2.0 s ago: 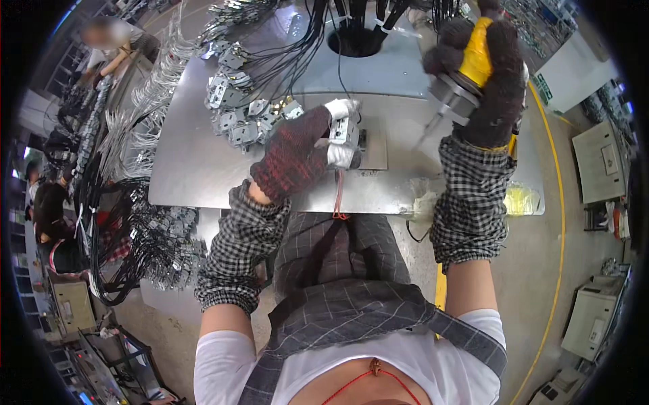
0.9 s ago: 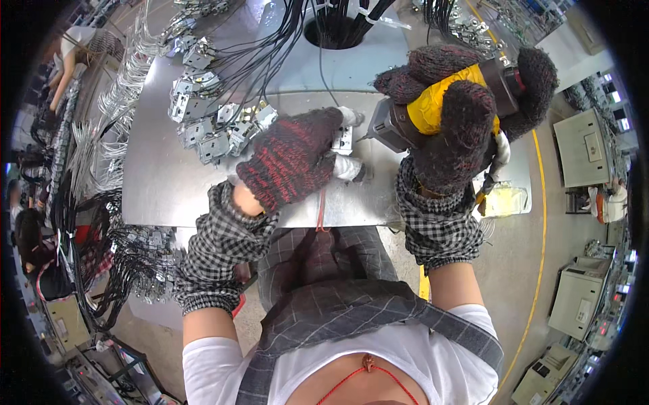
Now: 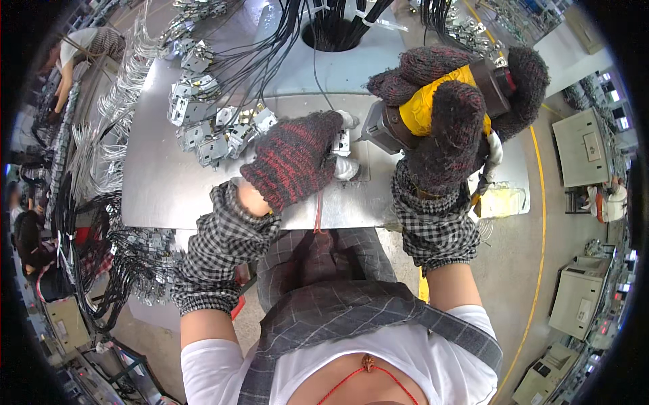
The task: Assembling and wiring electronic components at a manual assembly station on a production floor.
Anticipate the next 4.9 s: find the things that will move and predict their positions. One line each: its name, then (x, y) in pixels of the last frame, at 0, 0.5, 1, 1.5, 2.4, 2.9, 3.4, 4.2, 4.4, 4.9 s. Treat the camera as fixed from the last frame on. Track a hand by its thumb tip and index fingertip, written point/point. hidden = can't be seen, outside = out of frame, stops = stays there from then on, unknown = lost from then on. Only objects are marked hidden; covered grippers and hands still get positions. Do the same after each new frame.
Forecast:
yellow and black electric screwdriver: (432, 105) (409, 111) (413, 104) (435, 93) (412, 103) (418, 101) (418, 102) (416, 104) (414, 102) (414, 98)
metal thermostat with black lead: (342, 143) (332, 149) (332, 149) (349, 144) (370, 154) (380, 158) (380, 158) (380, 158) hidden hidden
metal thermostat with black lead: hidden hidden (216, 164) (323, 147) (365, 165) stops
metal thermostat with black lead: hidden hidden hidden hidden hidden hidden (294, 177) (336, 141) stops
left hand: (353, 166)/(346, 120) (271, 163)/(279, 115) (228, 173)/(221, 127) (334, 164)/(330, 125) (328, 146)/(320, 96) (228, 148)/(211, 103) (298, 203)/(297, 153) (343, 162)/(331, 119) (327, 160)/(300, 101) (268, 180)/(247, 131)
right hand: (473, 96)/(461, 47) (392, 97)/(449, 37) (438, 88)/(435, 36) (484, 69)/(501, 31) (456, 95)/(461, 49) (427, 84)/(472, 37) (432, 74)/(472, 34) (416, 86)/(458, 40) (456, 112)/(453, 48) (464, 99)/(441, 49)

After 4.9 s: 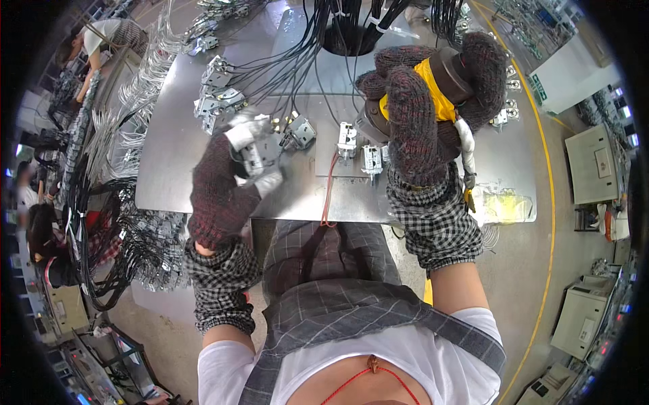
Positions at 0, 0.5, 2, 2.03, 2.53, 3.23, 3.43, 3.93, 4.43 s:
yellow and black electric screwdriver: (418, 96) (420, 90) (421, 94) (421, 93) (472, 87) (423, 97) (414, 102) (418, 104) (421, 102)
metal thermostat with black lead: (347, 138) (347, 138) (347, 138) (347, 138) (422, 129) hidden hidden hidden hidden
metal thermostat with black lead: (262, 154) (303, 156) (347, 138) (347, 138) (407, 133) (387, 151) hidden hidden hidden
metal thermostat with black lead: hidden hidden (270, 160) (271, 160) (381, 147) (349, 140) (348, 140) (368, 153) (368, 153)
left hand: (278, 169)/(261, 121) (324, 176)/(315, 122) (280, 170)/(279, 134) (278, 167)/(275, 130) (388, 168)/(376, 116) (357, 165)/(343, 118) (358, 161)/(350, 118) (352, 165)/(330, 98) (238, 157)/(234, 126)
right hand: (465, 97)/(444, 51) (462, 82)/(436, 42) (412, 65)/(439, 35) (414, 63)/(444, 34) (497, 57)/(531, 50) (426, 80)/(446, 57) (415, 89)/(417, 75) (460, 108)/(461, 52) (472, 96)/(438, 62)

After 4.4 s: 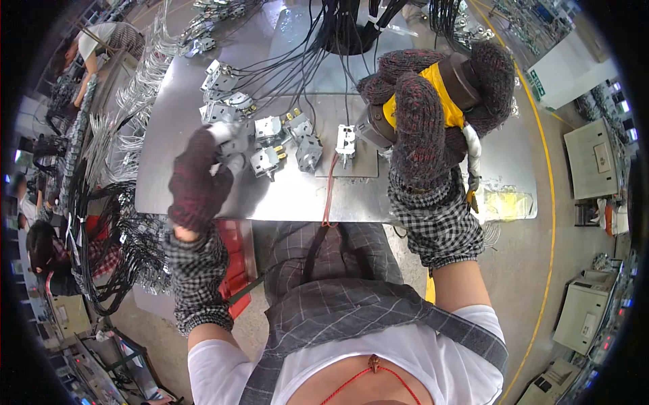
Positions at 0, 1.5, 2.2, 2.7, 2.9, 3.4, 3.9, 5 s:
metal thermostat with black lead: (232, 149) (350, 135) stops
metal thermostat with black lead: hidden hidden hidden (298, 132) (298, 132) (298, 132) (321, 153) (344, 139)
left hand: (238, 160)/(233, 129) (362, 163)/(351, 115) (303, 150)/(286, 133) (268, 152)/(267, 126) (227, 144)/(244, 129) (264, 126)/(266, 110) (333, 176)/(328, 128) (334, 172)/(314, 115)
right hand: (472, 95)/(437, 60) (445, 94)/(448, 55) (440, 86)/(431, 50) (465, 91)/(442, 49) (435, 100)/(427, 60) (431, 86)/(429, 51) (428, 78)/(435, 49) (409, 85)/(451, 42)

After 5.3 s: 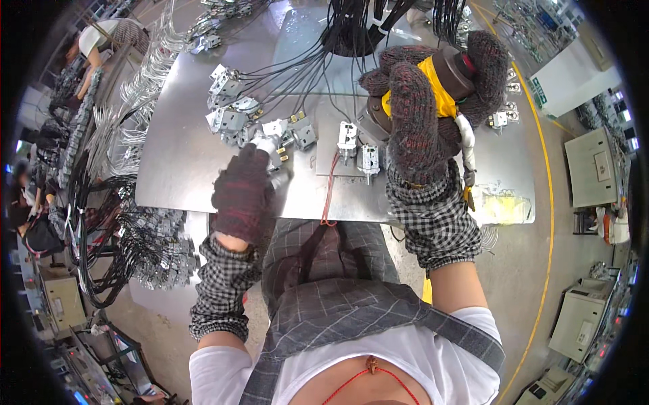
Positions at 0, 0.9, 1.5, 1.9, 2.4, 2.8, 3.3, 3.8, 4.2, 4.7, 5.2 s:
yellow and black electric screwdriver: (418, 93) (452, 88) (436, 92) (416, 100) (418, 95) (466, 86) (438, 90) (416, 96) (420, 95) (419, 92) (458, 89)
metal thermostat with black lead: (369, 159) (388, 158) (385, 161) (385, 161) (385, 161) hidden hidden hidden hidden hidden hidden
metal thermostat with black lead: (348, 137) (364, 157) (367, 145) (367, 145) (367, 145) (390, 150) stops
metal thermostat with black lead: (274, 154) (344, 140) (346, 132) (346, 137) (346, 137) (389, 162) (366, 151) stops
metal thermostat with black lead: hidden hidden hidden hidden (305, 146) (366, 125) (352, 135) stops
metal thermostat with black lead: hidden hidden hidden hidden hidden hidden hidden (313, 139) (310, 132) (306, 120) (330, 128)
left hand: (280, 172)/(268, 138) (353, 160)/(343, 114) (355, 157)/(351, 113) (315, 141)/(316, 99) (319, 163)/(311, 117) (372, 145)/(370, 100) (352, 152)/(351, 113) (313, 156)/(323, 119) (328, 162)/(327, 148) (317, 145)/(324, 105) (347, 149)/(343, 111)
right hand: (418, 80)/(473, 40) (465, 66)/(492, 47) (435, 74)/(498, 51) (414, 81)/(437, 47) (441, 79)/(430, 43) (486, 83)/(499, 45) (451, 70)/(499, 45) (396, 78)/(464, 40) (405, 73)/(411, 45) (393, 89)/(388, 71) (485, 78)/(504, 51)

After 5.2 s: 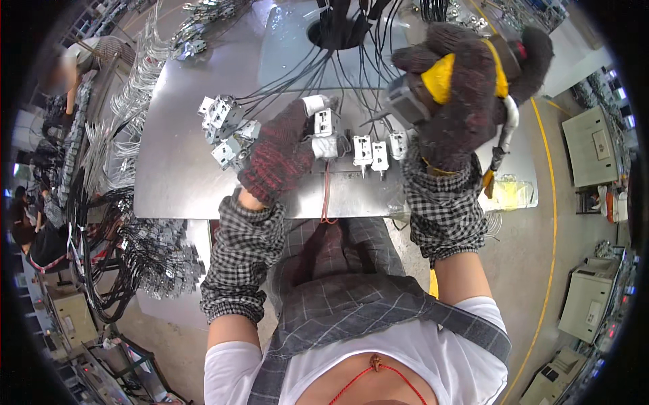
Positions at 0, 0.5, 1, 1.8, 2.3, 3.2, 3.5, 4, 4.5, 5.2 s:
yellow and black electric screwdriver: (456, 75) (429, 81) (421, 83) (421, 83) (476, 78) (414, 88) (416, 85) (416, 87) (456, 80) (416, 81)
metal thermostat with black lead: (323, 124) (346, 131) (343, 129) (343, 130) (378, 135) (366, 137) (366, 137) hidden hidden hidden
metal thermostat with black lead: hidden hidden hidden (264, 156) (353, 129) (367, 136) stops
metal thermostat with black lead: hidden hidden hidden hidden hidden hidden (272, 130) (298, 152) (330, 130) (343, 132)
left hand: (343, 144)/(336, 105) (354, 152)/(340, 109) (352, 152)/(342, 112) (284, 170)/(270, 121) (353, 148)/(344, 105) (262, 119)/(247, 86) (286, 142)/(282, 101) (315, 175)/(300, 124) (341, 151)/(332, 106) (255, 165)/(247, 127)
right hand: (485, 62)/(501, 33) (435, 63)/(489, 27) (424, 81)/(432, 50) (412, 77)/(397, 49) (497, 57)/(534, 37) (391, 68)/(418, 28) (390, 75)/(410, 39) (423, 62)/(472, 33) (472, 62)/(533, 43) (416, 62)/(432, 29)

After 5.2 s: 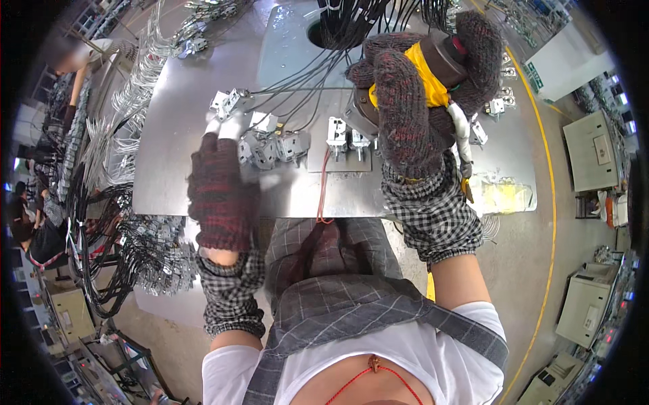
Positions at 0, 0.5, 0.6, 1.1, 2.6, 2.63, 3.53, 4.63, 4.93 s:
yellow and black electric screwdriver: (408, 81) (411, 80) (412, 80) (459, 68) (410, 84) (407, 84) (421, 76) (412, 80) (409, 80)
metal thermostat with black lead: (360, 138) (360, 138) (360, 138) (396, 116) hidden hidden hidden hidden hidden
metal thermostat with black lead: (337, 132) (337, 132) (337, 132) (389, 133) hidden hidden hidden hidden hidden
metal thermostat with black lead: hidden (275, 140) (281, 147) (363, 154) (364, 145) stops
metal thermostat with black lead: hidden hidden hidden hidden (272, 133) (280, 138) (330, 128) (338, 130) (338, 130)
metal thermostat with black lead: hidden hidden hidden hidden hidden hidden hidden (293, 134) (295, 158)
left hand: (250, 165)/(241, 127) (294, 159)/(262, 116) (300, 157)/(279, 120) (367, 175)/(363, 125) (281, 152)/(274, 105) (291, 159)/(283, 111) (344, 154)/(334, 110) (278, 126)/(274, 86) (314, 175)/(309, 130)
right hand: (406, 62)/(424, 28) (414, 49)/(464, 13) (416, 48)/(465, 14) (481, 45)/(520, 29) (445, 87)/(452, 33) (451, 94)/(455, 35) (422, 50)/(493, 17) (429, 67)/(430, 30) (442, 77)/(426, 34)

